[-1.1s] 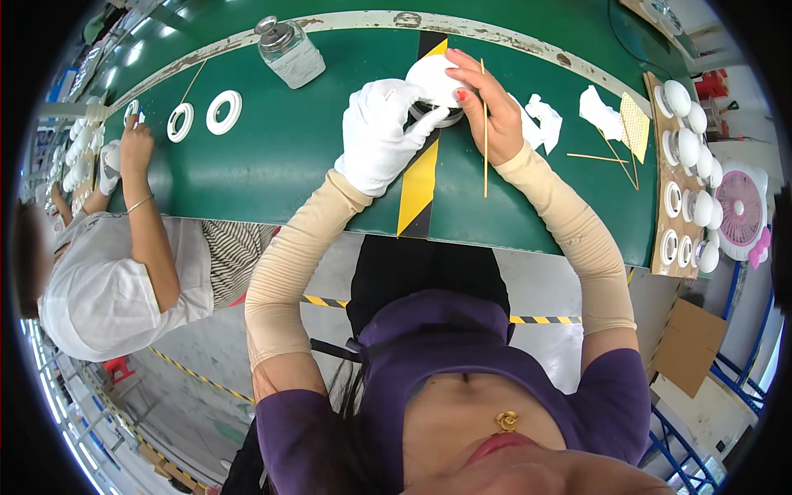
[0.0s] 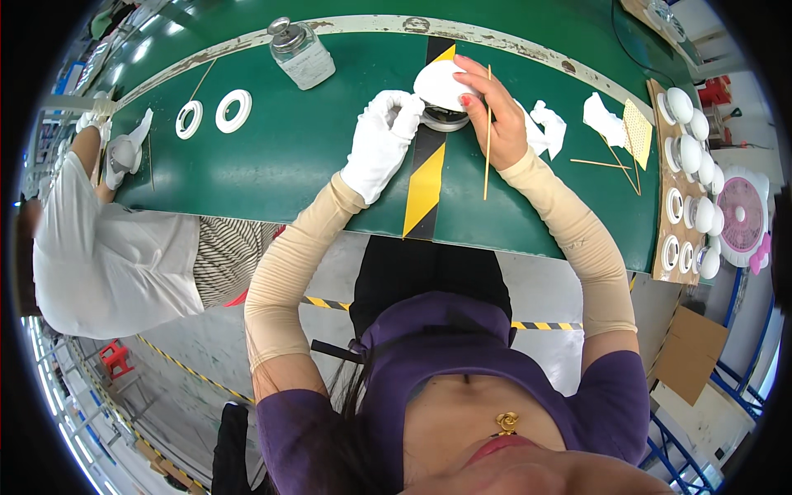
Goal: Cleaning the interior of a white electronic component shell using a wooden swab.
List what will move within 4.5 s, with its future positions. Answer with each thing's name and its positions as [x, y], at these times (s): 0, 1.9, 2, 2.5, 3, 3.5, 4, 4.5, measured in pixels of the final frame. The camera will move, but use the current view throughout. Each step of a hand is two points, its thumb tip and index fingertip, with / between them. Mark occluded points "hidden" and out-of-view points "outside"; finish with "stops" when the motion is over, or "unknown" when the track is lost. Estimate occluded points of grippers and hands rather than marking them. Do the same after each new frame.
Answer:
thin wooden swab: [488, 132] [442, 167] [432, 162] [488, 146] [529, 135] [518, 144] [516, 163] [515, 154]
left hand: [419, 105]/[415, 107] outside [321, 18]/outside [375, 76]/[359, 36] [460, 124]/[456, 50] [455, 129]/[472, 64] stops
right hand: [461, 97]/[457, 77] [384, 128]/[410, 107] [384, 127]/[404, 107] [477, 150]/[453, 116] [475, 116]/[471, 103] [478, 127]/[475, 114] [476, 126]/[476, 113] [483, 120]/[480, 109]

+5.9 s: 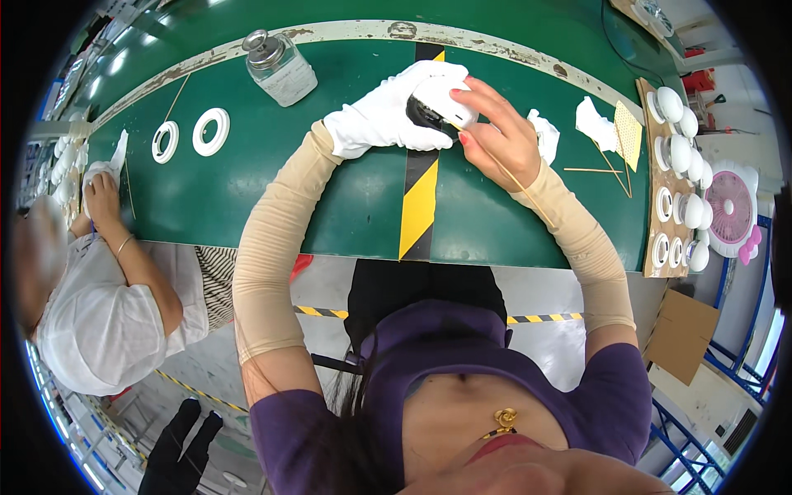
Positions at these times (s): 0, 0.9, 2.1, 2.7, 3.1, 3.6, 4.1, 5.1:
thin wooden swab: [501, 167] [504, 177] [500, 165] [504, 176] [501, 184] [499, 179] [506, 186] [574, 165]
right hand: [468, 133]/[479, 135] [469, 132]/[484, 141] [466, 131]/[475, 136] [464, 128]/[474, 137] [464, 130]/[474, 140] [461, 131]/[475, 141] [463, 129]/[476, 140] [510, 130]/[503, 127]

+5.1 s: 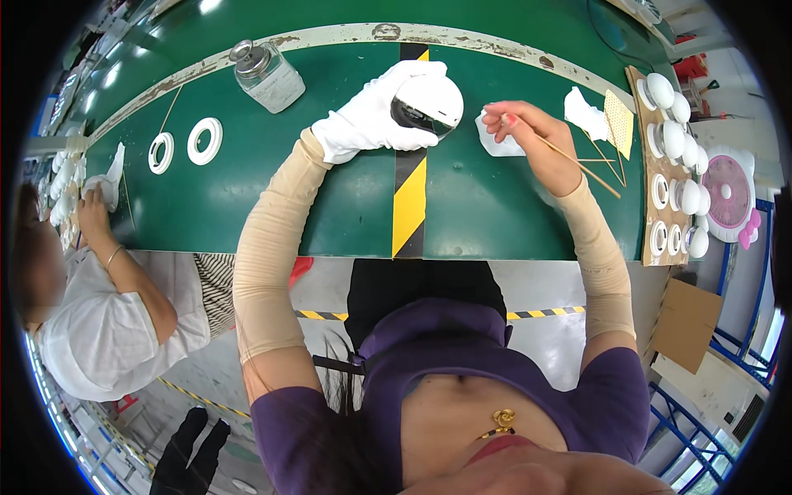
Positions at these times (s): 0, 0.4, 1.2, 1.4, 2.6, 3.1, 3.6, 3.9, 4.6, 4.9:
thin wooden swab: [562, 153] [519, 161] [486, 173] [459, 212] [514, 157] [498, 161] [489, 161] [487, 159] [492, 164] [486, 158]
right hand: [495, 123]/[488, 120] [482, 142]/[476, 135] [443, 132]/[458, 131] [457, 129]/[468, 126] [478, 151]/[483, 145] [452, 138]/[470, 135] [449, 133]/[467, 133] [440, 124]/[458, 125] [448, 132]/[467, 133] [445, 126]/[464, 130]

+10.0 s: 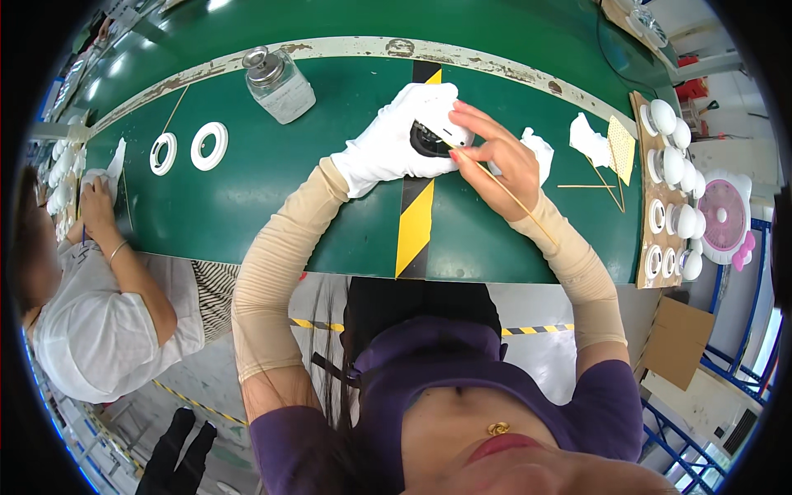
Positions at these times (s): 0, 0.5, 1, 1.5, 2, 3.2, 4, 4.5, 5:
left hand: [453, 166]/[453, 95] [453, 164]/[453, 92] [457, 166]/[455, 92] [456, 165]/[446, 86] [458, 166]/[449, 90] [463, 164]/[450, 94] [450, 155]/[453, 87] [451, 159]/[445, 85] [447, 157]/[441, 82]

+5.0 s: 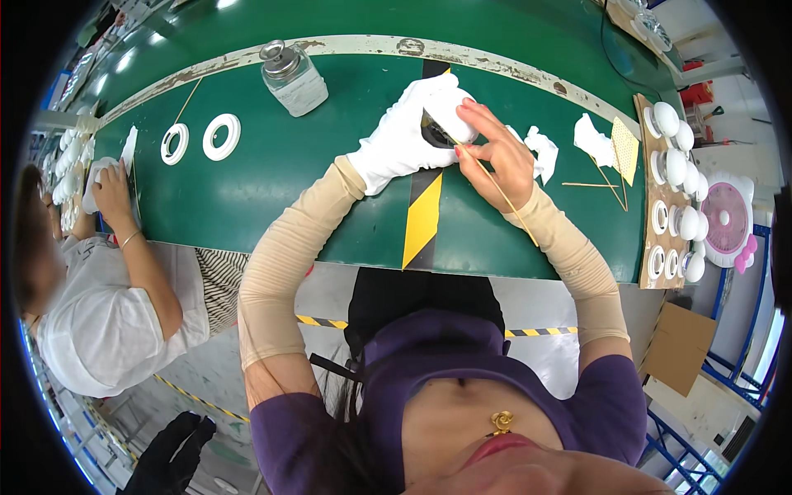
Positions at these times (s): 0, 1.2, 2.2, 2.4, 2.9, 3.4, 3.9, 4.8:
thin wooden swab: [499, 188] [496, 191] [499, 195] [494, 193] [496, 191] [515, 150] [499, 162] [491, 162]
left hand: [454, 151]/[450, 78] [456, 151]/[445, 79] [458, 152]/[447, 78] [457, 152]/[445, 78] [457, 153]/[446, 80] [456, 156]/[445, 85] [443, 142]/[440, 129] [429, 118]/[418, 113]
right hand: [460, 145]/[475, 147] [458, 146]/[478, 151] [463, 148]/[480, 153] [457, 143]/[476, 149] [457, 145]/[479, 151] [482, 126]/[485, 117] [470, 124]/[464, 106] [459, 127]/[464, 106]

